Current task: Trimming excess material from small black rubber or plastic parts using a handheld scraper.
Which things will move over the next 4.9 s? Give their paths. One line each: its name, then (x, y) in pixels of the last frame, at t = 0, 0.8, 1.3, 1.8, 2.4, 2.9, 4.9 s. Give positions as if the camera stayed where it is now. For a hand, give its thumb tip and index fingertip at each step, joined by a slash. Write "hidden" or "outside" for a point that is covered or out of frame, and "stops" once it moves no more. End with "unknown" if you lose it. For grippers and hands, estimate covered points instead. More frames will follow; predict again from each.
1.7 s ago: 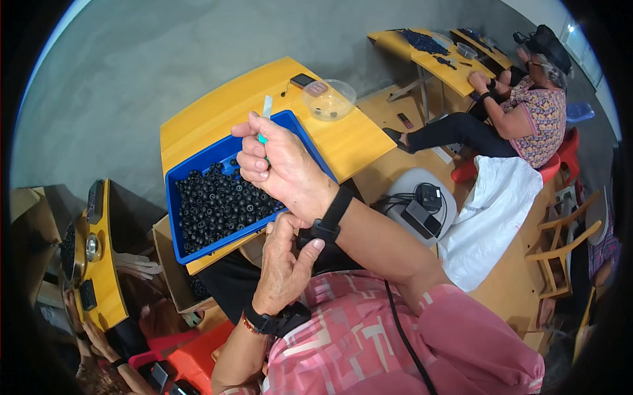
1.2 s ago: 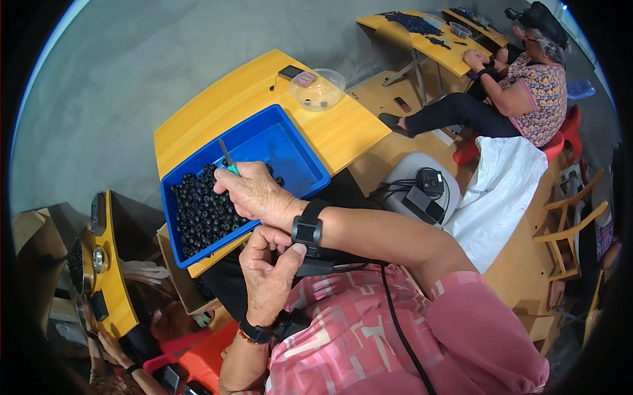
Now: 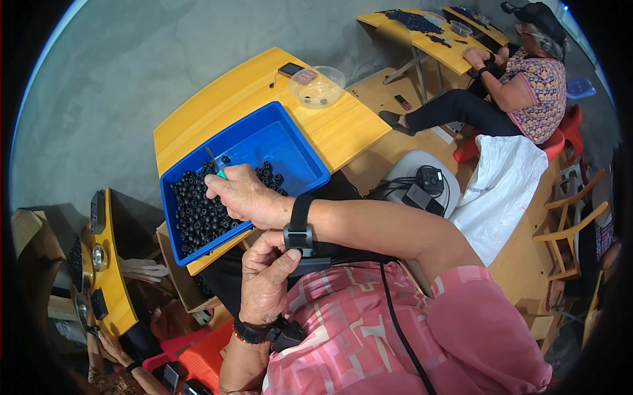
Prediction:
green-handled scraper knife: (218, 169) (212, 155) (201, 174) hidden hidden hidden (238, 258)
left hand: (298, 253)/(296, 241) (294, 242)/(291, 242) (291, 249)/(289, 239) (301, 290)/(306, 252) (311, 309)/(332, 288) (326, 321)/(329, 306) (182, 262)/(211, 242)
right hand: (208, 178)/(214, 195) (200, 163)/(205, 182) (186, 173)/(204, 184) (217, 368)/(214, 355) outside/(229, 387) (241, 394)/(232, 383) (236, 267)/(231, 256)

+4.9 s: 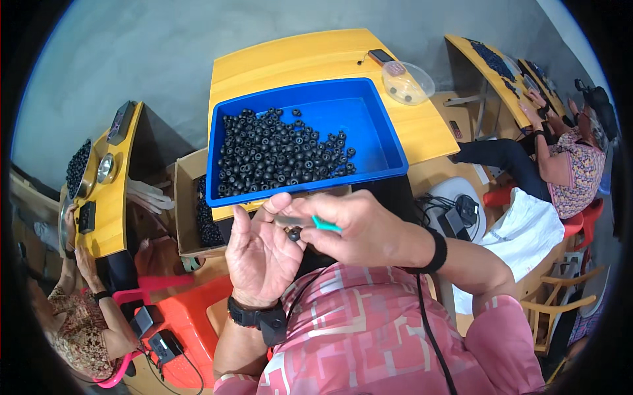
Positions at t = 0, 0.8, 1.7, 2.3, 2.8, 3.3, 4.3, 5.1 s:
green-handled scraper knife: (313, 222) (341, 217) (323, 235) (319, 235) (306, 226) (318, 236) (314, 240) (304, 251)
small black rubber part: (294, 234) (306, 236) (299, 229) (301, 229) (297, 239) (293, 230) (296, 232) (262, 218)
left hand: (229, 205)/(280, 194) (292, 236)/(298, 223) (285, 235)/(289, 222) (288, 239)/(290, 223) (282, 237)/(284, 228) (282, 231)/(285, 226) (284, 239)/(286, 226) (286, 236)/(288, 231)
right hand: (306, 231)/(305, 217) (316, 234)/(311, 228) (323, 247)/(329, 232) (320, 247)/(328, 232) (318, 235)/(327, 223) (318, 248)/(319, 233) (312, 254)/(332, 237) (308, 249)/(300, 232)

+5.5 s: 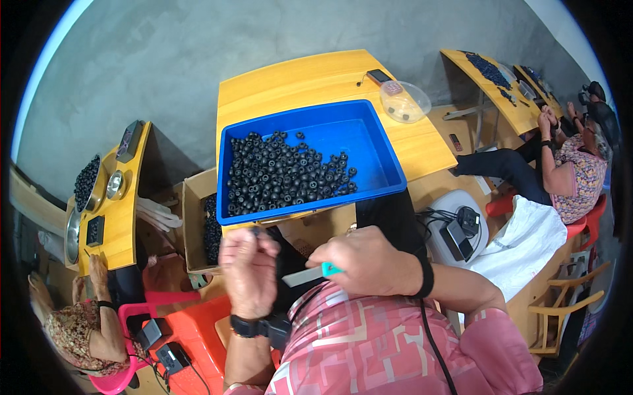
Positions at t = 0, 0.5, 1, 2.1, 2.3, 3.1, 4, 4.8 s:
green-handled scraper knife: (318, 273) (354, 231) (351, 228) (347, 196) (359, 200) (343, 241) (348, 230) (343, 243)
small black rubber part: hidden hidden hidden hidden (285, 216) (318, 247) stops
left hand: (249, 236)/(248, 235) (173, 222)/(166, 218) (260, 204)/(252, 209) (243, 188)/(241, 177) (277, 210)/(282, 202) (303, 242)/(313, 237) (306, 253)/(308, 243) (303, 249)/(302, 244)
right hand: (322, 269)/(319, 260) (343, 239)/(351, 232) (342, 235)/(350, 226) (340, 209)/(348, 206) (340, 220)/(345, 208) (321, 259)/(327, 243) (326, 243)/(331, 244) (343, 255)/(344, 246)

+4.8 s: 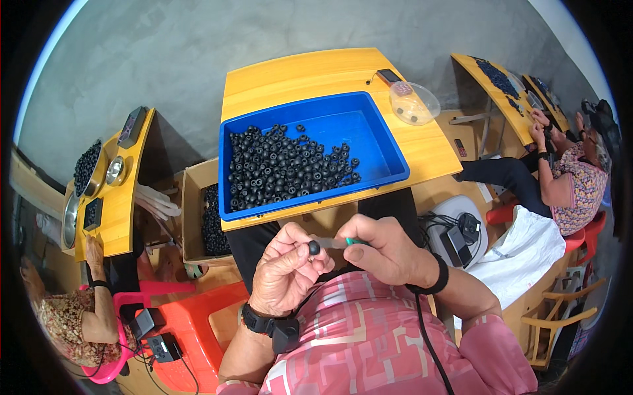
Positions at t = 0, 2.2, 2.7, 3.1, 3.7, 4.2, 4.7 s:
green-handled scraper knife: (343, 242) (328, 282) (330, 250) stops
right hand: (343, 255)/(344, 245) (335, 265)/(320, 253) (329, 264)/(336, 244) (330, 262)/(333, 244) (330, 262)/(332, 246) (327, 260)/(342, 249) (319, 262)/(321, 243)

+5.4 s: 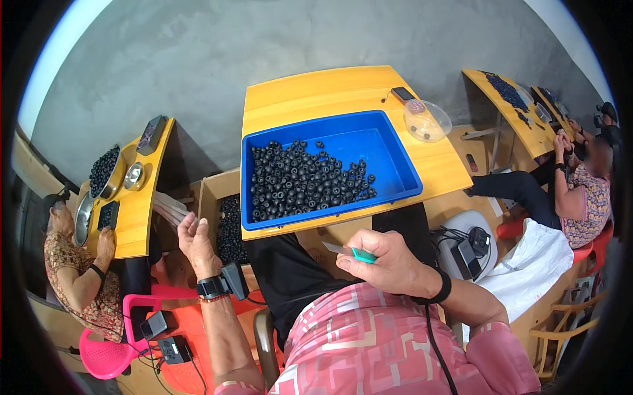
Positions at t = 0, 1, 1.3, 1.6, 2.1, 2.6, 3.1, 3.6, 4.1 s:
green-handled scraper knife: (351, 253) (359, 254) (363, 247) (358, 247) (344, 258) (338, 267) (333, 286) (340, 262) (336, 265)
small black rubber part: hidden hidden hidden (283, 230) (318, 252) (319, 256) stops
left hand: (200, 219)/(193, 215) (253, 209)/(253, 206) (243, 201)/(242, 196) (278, 229)/(278, 222) (312, 255)/(317, 243) (306, 261)/(311, 249) (314, 260)/(314, 254) (308, 258)/(313, 252) (309, 262)/(311, 252)
right hand: (341, 265)/(349, 259) (348, 264)/(355, 257) (351, 259)/(358, 252) (346, 260)/(351, 247) (348, 265)/(348, 261) (334, 274)/(329, 249) (343, 275)/(331, 264) (341, 275)/(343, 256) (337, 277)/(340, 260)

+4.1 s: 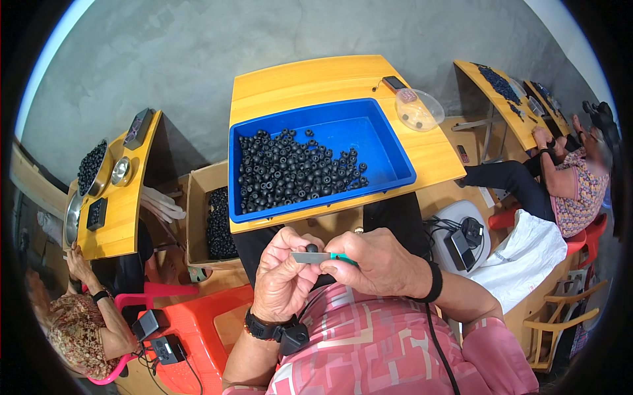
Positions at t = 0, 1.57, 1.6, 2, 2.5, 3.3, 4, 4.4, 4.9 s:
green-handled scraper knife: (327, 258) (313, 282) (313, 281) (319, 274) (356, 230) (357, 240) (355, 238) (348, 232) (342, 238)
small black rubber part: (312, 249) (310, 246) (310, 246) (308, 251) (268, 233) hidden hidden hidden hidden
small black rubber part: hidden hidden hidden hidden hidden hidden hidden (294, 219) (318, 242)
left hand: (300, 255)/(301, 245) (299, 248)/(297, 246) (298, 248)/(298, 246) (298, 248)/(297, 246) (258, 235)/(257, 230) (265, 190)/(266, 178) (257, 185)/(256, 171) (295, 223)/(289, 209) (313, 245)/(306, 233)
right hand: (329, 270)/(332, 252) (326, 269)/(309, 255) (326, 271)/(309, 257) (325, 265)/(311, 248) (339, 239)/(344, 228) (346, 249)/(352, 236) (344, 250)/(350, 239) (330, 243)/(336, 230) (324, 253)/(324, 230)

